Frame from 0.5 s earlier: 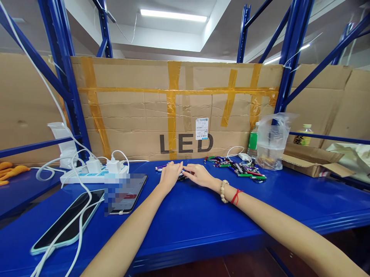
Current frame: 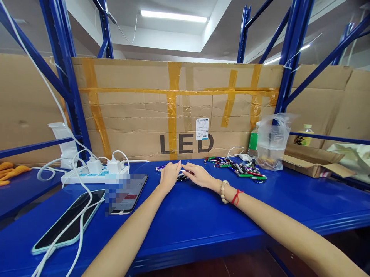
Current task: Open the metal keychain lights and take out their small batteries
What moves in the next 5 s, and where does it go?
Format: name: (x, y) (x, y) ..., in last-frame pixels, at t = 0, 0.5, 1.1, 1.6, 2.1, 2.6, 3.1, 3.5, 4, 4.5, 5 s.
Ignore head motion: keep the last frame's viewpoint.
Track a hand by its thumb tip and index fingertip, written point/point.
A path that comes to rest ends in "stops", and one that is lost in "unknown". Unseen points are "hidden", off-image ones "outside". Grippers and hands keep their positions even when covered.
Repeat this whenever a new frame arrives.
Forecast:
blue metal keychain light: (184, 169) (184, 168) (183, 166) (182, 163) (178, 162) (175, 158) (183, 167) (183, 167) (181, 170) stops
left hand: (181, 162)/(179, 172) (181, 162)/(180, 172) (181, 162)/(180, 172) (180, 160)/(180, 172) (175, 159)/(178, 171) (175, 158)/(177, 168) (186, 167)/(185, 166) (185, 166)/(185, 168) (184, 171)/(185, 168) (184, 173)/(185, 167) (180, 168)/(180, 165)
right hand: (184, 172)/(182, 174) (184, 172)/(183, 175) (183, 168)/(181, 173) (190, 159)/(186, 162) (192, 161)/(187, 161) (192, 167)/(188, 168) (189, 161)/(187, 165) (188, 162)/(186, 165) (191, 160)/(189, 162) (188, 167)/(188, 170) (191, 166)/(191, 169)

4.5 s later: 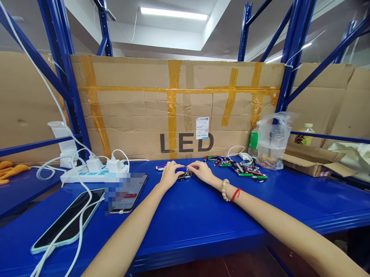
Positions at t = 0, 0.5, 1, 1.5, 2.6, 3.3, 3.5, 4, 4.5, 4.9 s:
blue-violet metal keychain light: hidden (163, 168) (163, 168) (170, 167) (170, 168) (183, 162) stops
left hand: (184, 172)/(185, 166) (180, 167)/(180, 164) (180, 168)/(180, 169) (172, 167)/(172, 167) (172, 169)/(170, 168) (182, 161)/(185, 158) (183, 162)/(186, 159) (182, 162)/(185, 157) (181, 160)/(184, 155) (183, 160)/(182, 164)
right hand: (188, 166)/(188, 169) (191, 165)/(191, 168) (194, 166)/(195, 171) (192, 166)/(194, 170) (192, 164)/(192, 170) (185, 167)/(184, 164) (185, 167)/(183, 166) (185, 165)/(183, 164) (188, 161)/(186, 166) (189, 159)/(189, 168)

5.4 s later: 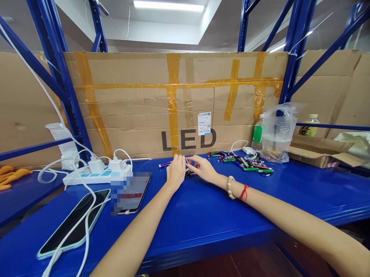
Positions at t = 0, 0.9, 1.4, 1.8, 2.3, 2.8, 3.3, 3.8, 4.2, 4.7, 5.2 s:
right hand: (188, 164)/(184, 161) (188, 171)/(190, 173) (187, 171)/(189, 173) (187, 169)/(186, 170) (188, 168)/(188, 171) (191, 162)/(192, 166) (193, 159)/(195, 164) (195, 162)/(192, 163) (198, 163)/(192, 162) (192, 158)/(192, 164) (191, 159)/(189, 159)

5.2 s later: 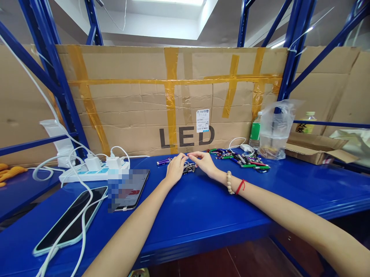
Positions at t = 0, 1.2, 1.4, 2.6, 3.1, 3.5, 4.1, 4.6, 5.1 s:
blue-violet metal keychain light: (186, 157) (190, 156) (190, 157) (184, 164) (181, 166) (177, 166) (177, 166) hidden hidden
purple metal keychain light: (163, 162) (163, 162) (163, 162) (163, 162) (163, 162) (166, 160) (171, 156) (186, 157) (185, 157)
left hand: (186, 157)/(187, 160) (188, 154)/(190, 161) (189, 154)/(191, 161) (183, 162)/(186, 162) (178, 162)/(181, 163) (168, 163)/(168, 160) (171, 158)/(174, 155) (182, 160)/(189, 158) (188, 157)/(185, 161)
right hand: (189, 156)/(187, 156) (191, 152)/(189, 154) (191, 152)/(190, 154) (193, 156)/(191, 159) (197, 160)/(196, 162) (194, 159)/(194, 164) (194, 158)/(193, 161) (188, 161)/(187, 158) (189, 157)/(186, 158)

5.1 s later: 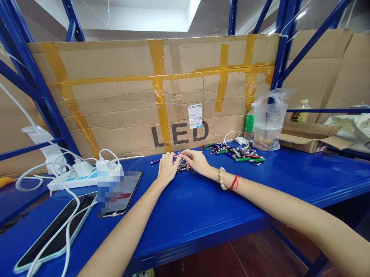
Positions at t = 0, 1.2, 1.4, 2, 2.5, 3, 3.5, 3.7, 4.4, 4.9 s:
left hand: (180, 156)/(178, 160) (176, 151)/(177, 162) (174, 151)/(176, 162) (171, 151)/(173, 162) (171, 150)/(172, 160) (171, 150)/(174, 162) (175, 151)/(174, 161) stops

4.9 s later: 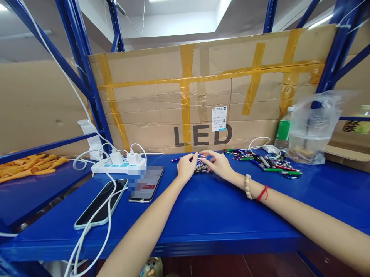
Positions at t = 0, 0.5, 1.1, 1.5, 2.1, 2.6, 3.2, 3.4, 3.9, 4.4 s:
purple metal keychain light: (198, 157) (200, 164) (197, 161) (198, 163) (199, 162) (199, 158) (200, 159) (203, 163) (191, 156) (199, 160)
left hand: (198, 153)/(198, 162) (199, 159)/(195, 168) (196, 154)/(196, 165) (198, 158)/(197, 165) (199, 158)/(196, 165) (201, 157)/(200, 161) (203, 159)/(202, 158) (207, 163)/(204, 162) (195, 153)/(193, 155) (204, 161)/(201, 160)
right hand: (201, 159)/(199, 155) (199, 167)/(203, 172) (200, 162)/(199, 168) (199, 166)/(198, 168) (200, 164)/(202, 170) (204, 155)/(200, 156) (206, 153)/(200, 152) (208, 152)/(203, 152) (208, 157)/(204, 160) (204, 155)/(202, 157)

